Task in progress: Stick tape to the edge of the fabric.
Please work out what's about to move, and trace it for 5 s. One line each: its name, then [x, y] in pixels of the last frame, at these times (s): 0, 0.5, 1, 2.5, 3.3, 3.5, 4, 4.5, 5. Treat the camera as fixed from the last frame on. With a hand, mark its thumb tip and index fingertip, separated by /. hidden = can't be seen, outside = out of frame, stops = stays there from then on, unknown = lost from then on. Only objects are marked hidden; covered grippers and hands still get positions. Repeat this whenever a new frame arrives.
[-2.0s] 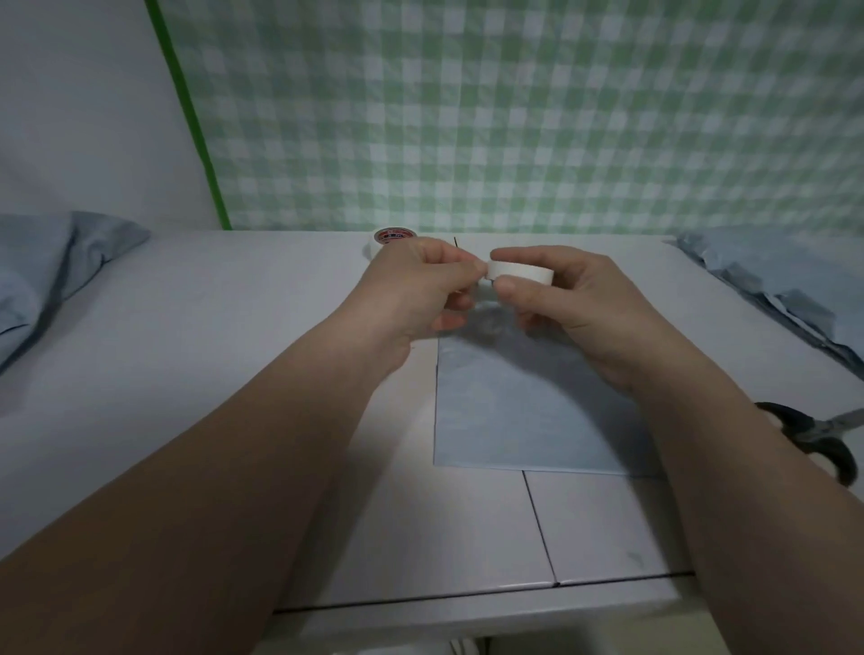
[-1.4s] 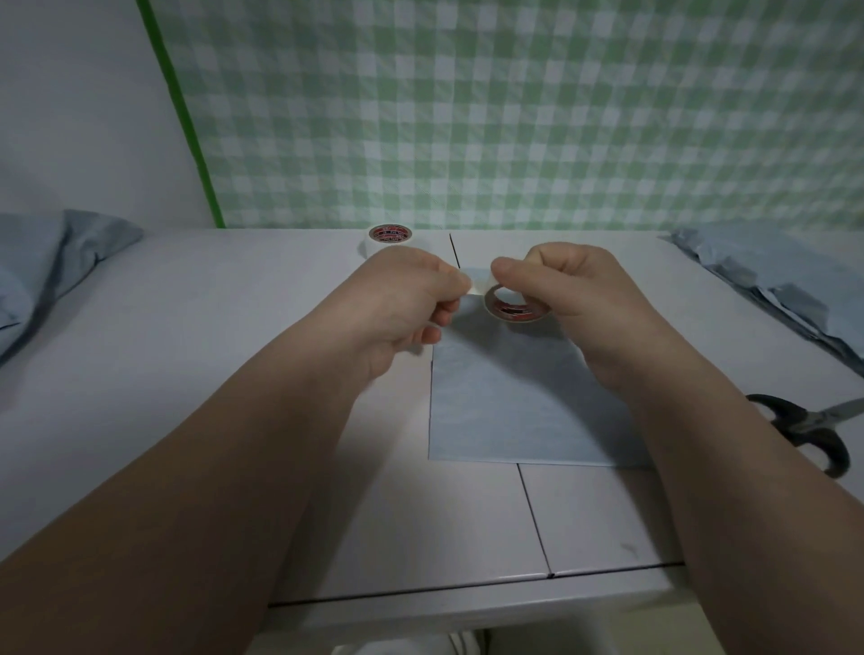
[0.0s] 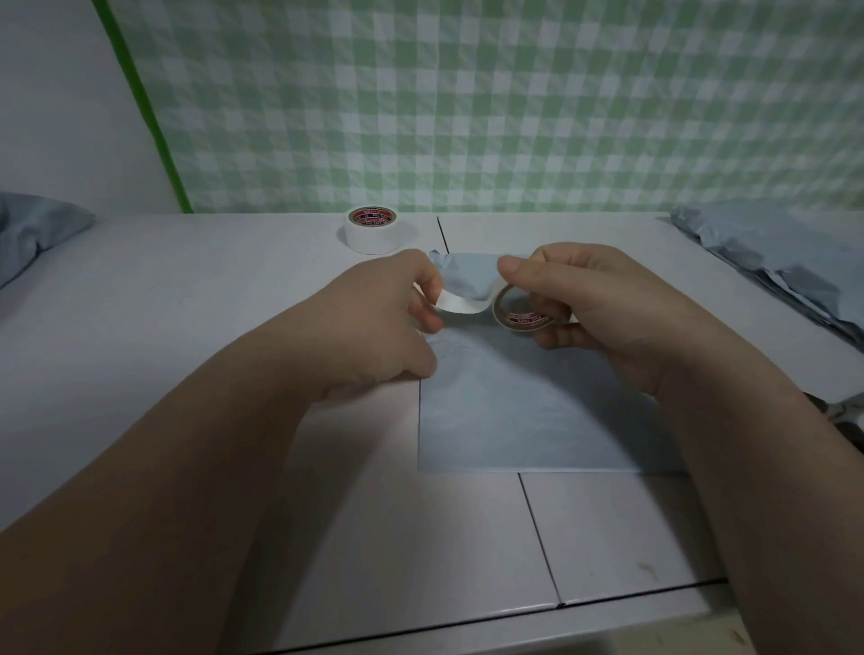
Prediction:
narrow white tape roll: [524, 307] [524, 307] [535, 325] [527, 346] [520, 337] [523, 337] [536, 349] [532, 342] [528, 335]
left hand: [432, 360]/[451, 306] [429, 363]/[450, 318] [428, 311]/[419, 330] [410, 332]/[381, 343] [504, 398]/[466, 316] [504, 396]/[466, 320] [503, 398]/[462, 317] [507, 395]/[468, 318] [516, 397]/[497, 328]
right hand: [493, 259]/[545, 290] [496, 253]/[554, 294] [495, 281]/[529, 325] [479, 308]/[548, 329] [482, 275]/[519, 322] [483, 281]/[517, 321] [512, 311]/[540, 334] [505, 299]/[516, 316] [532, 289]/[542, 317]

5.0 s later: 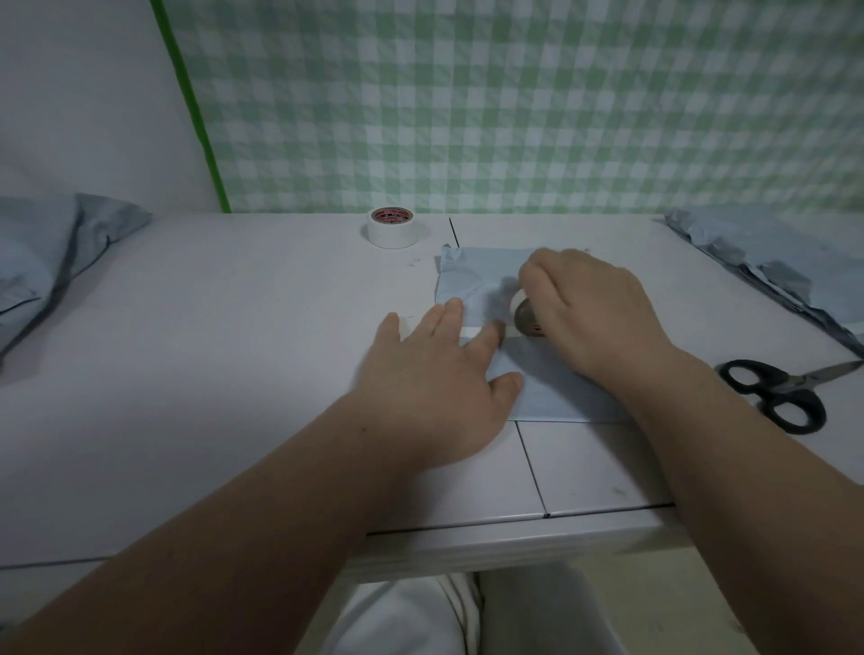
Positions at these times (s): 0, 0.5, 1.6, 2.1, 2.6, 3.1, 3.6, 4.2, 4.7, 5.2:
narrow white tape roll: [527, 313] [541, 308] [568, 299] [570, 307] [563, 312] [555, 315] [552, 321] [549, 323] [557, 316] [580, 320]
flat light blue fabric piece: [524, 343] [524, 343] [524, 343] [524, 343] [524, 343] [524, 343] [534, 353] [545, 364] [569, 363] [569, 363]
left hand: [515, 363]/[501, 308] [537, 356]/[503, 297] [546, 370]/[506, 307] [547, 369]/[512, 301] [548, 368]/[529, 307] [550, 370]/[537, 310] [520, 375]/[522, 314] [528, 376]/[533, 312] [528, 379]/[526, 314] [527, 380]/[521, 316]
right hand: [530, 272]/[540, 299] [550, 310]/[538, 299] [586, 284]/[562, 251] [594, 288]/[560, 266] [587, 289]/[551, 267] [582, 307]/[538, 265] [565, 333]/[549, 295] [556, 338]/[541, 306] [572, 314]/[558, 284] [588, 301]/[565, 279]

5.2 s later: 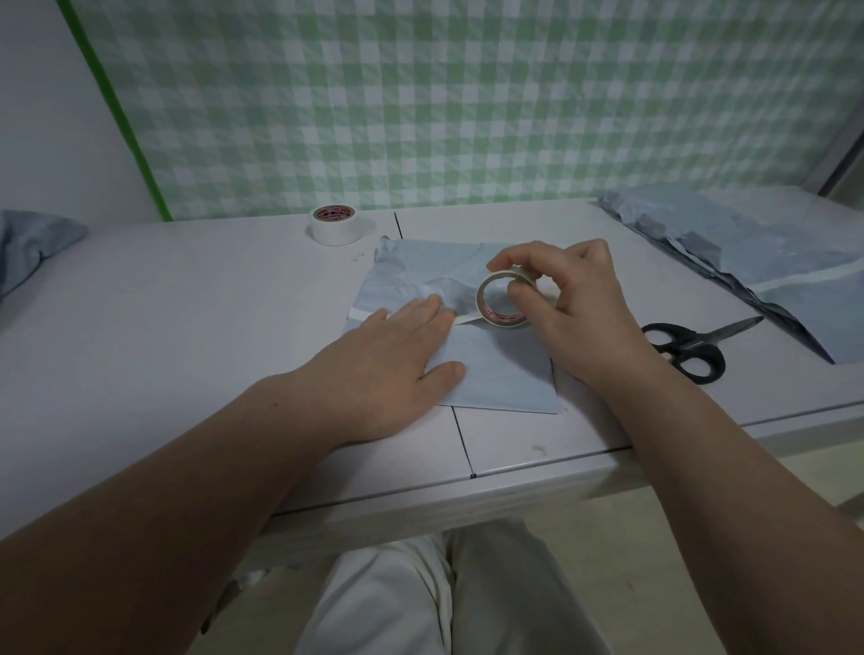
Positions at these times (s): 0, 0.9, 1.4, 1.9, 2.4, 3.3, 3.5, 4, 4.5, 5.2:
narrow white tape roll: [506, 298] [501, 309] [493, 311] [494, 309] [490, 309] [511, 304] [519, 300] [535, 302] stops
left hand: [461, 358]/[456, 300] [472, 360]/[470, 308] [476, 362]/[481, 311] [413, 349]/[415, 304] [459, 343]/[436, 267] [507, 359]/[484, 295] [506, 358]/[482, 303] [504, 358]/[489, 304] [508, 362]/[494, 310] [539, 358]/[507, 326]
right hand: [513, 281]/[489, 261] [508, 288]/[476, 278] [509, 303]/[469, 285] [513, 300]/[470, 283] [504, 296]/[466, 280] [519, 298]/[511, 279] [528, 291]/[512, 271] [551, 279]/[518, 261] [539, 289]/[511, 278] [544, 302]/[519, 281]

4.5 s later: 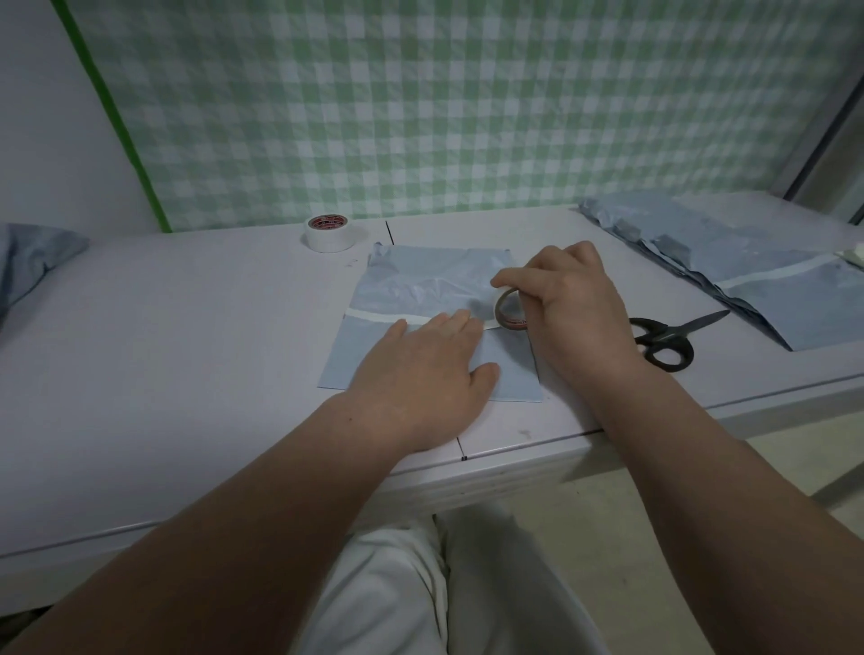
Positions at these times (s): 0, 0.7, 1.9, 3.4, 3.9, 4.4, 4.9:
narrow white tape roll: [513, 308] [517, 306] [533, 306] [548, 305] [550, 304] [547, 303] [527, 287]
left hand: [495, 355]/[482, 309] [524, 351]/[494, 324] [520, 348]/[521, 310] [479, 328]/[458, 332] [406, 321]/[403, 299] [446, 306]/[436, 269] [512, 280]/[517, 293]
right hand: [523, 288]/[497, 279] [528, 300]/[505, 281] [557, 293]/[523, 264] [578, 306]/[545, 261] [579, 308]/[548, 260] [566, 309]/[547, 258] [596, 275]/[592, 250]

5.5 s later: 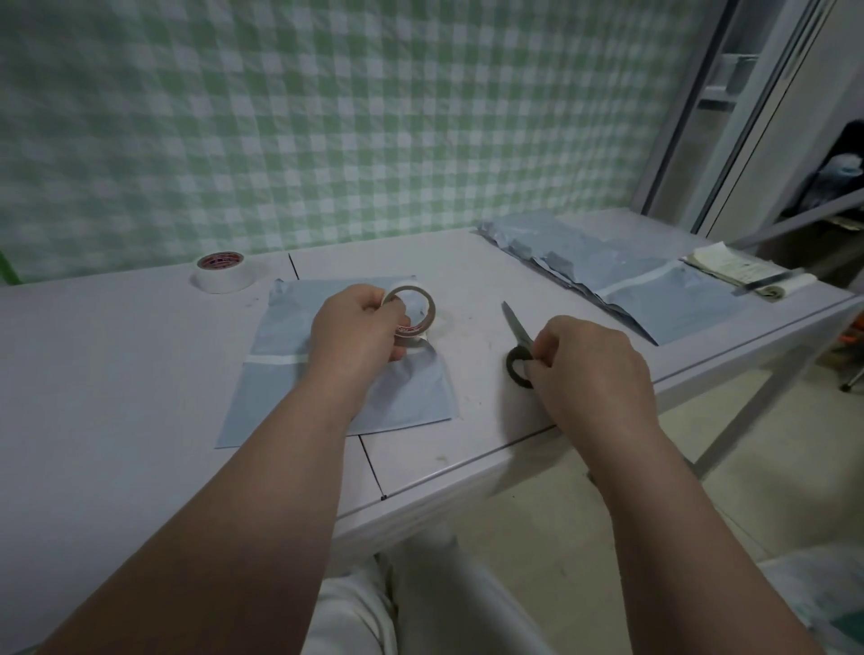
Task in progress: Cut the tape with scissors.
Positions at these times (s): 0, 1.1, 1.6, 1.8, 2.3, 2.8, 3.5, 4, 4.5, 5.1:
narrow white tape roll: [409, 311] [400, 316] [400, 316] [400, 316] [399, 315] [399, 315] [399, 295] [260, 312] [190, 350] [171, 362]
flat light blue fabric piece: [304, 359] [304, 359] [304, 359] [304, 359] [304, 359] [304, 359] [304, 359] [304, 359] [316, 361] [348, 360]
black-handled scissors: [528, 347] [472, 361] [459, 365] [452, 364] [447, 363] [448, 367] [518, 333] [527, 349] stops
left hand: [392, 305]/[402, 311] [385, 313]/[392, 325] [385, 308]/[392, 323] [384, 308]/[386, 323] [385, 308]/[387, 324] [384, 310]/[391, 323] [390, 299]/[391, 317] [270, 318]/[265, 322] [176, 352]/[180, 327] [298, 366]/[288, 403]
right hand: [533, 351]/[533, 348] [476, 344]/[471, 383] [454, 345]/[465, 382] [447, 344]/[449, 371] [444, 347]/[448, 372] [441, 350]/[457, 376] [518, 335]/[520, 337] [436, 321]/[444, 341] [423, 320]/[435, 352] [433, 317]/[441, 339]

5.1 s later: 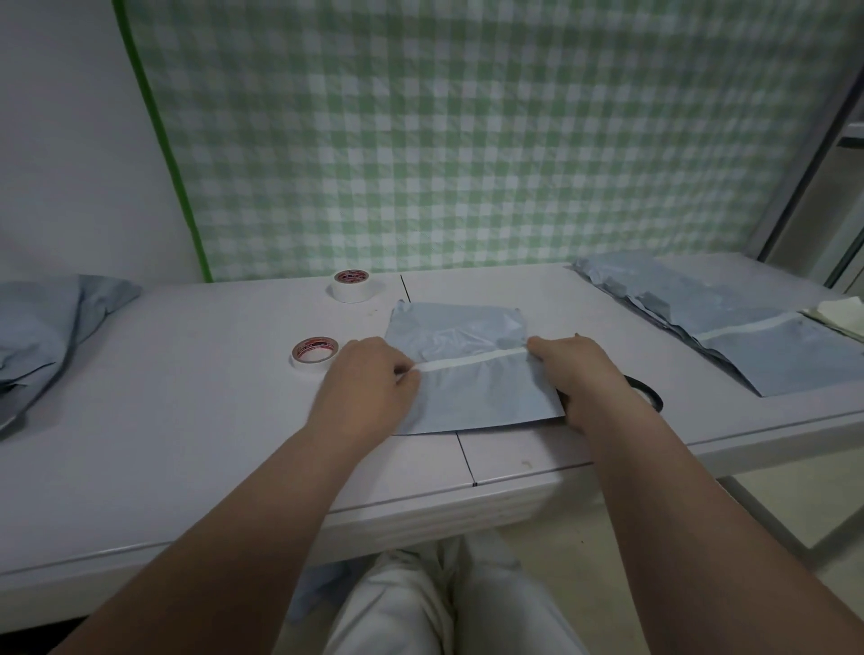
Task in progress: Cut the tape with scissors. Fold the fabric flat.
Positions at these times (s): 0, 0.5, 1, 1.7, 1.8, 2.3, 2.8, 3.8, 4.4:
flat light blue fabric piece: [466, 362] [499, 302] [560, 259] [573, 284] [567, 285] [546, 291] stops
light blue bag with gray lining: [41, 334] [41, 334] [41, 334] [41, 334] [41, 334] [41, 334] [41, 334] [256, 427] [269, 283]
left hand: [409, 368]/[397, 397] [454, 319]/[467, 308] [528, 297]/[538, 272] [524, 293]/[520, 290] [527, 296]/[519, 286] [486, 298]/[480, 293] [135, 342]/[145, 337] [186, 350]/[195, 318] [198, 322]/[187, 333]
right hand: [526, 341]/[531, 362] [515, 280]/[500, 284] [574, 250]/[562, 253] [614, 275]/[609, 266] [589, 275]/[586, 269] [537, 288]/[541, 305] [356, 306]/[350, 318] [195, 358]/[260, 383] [197, 180]/[191, 203]

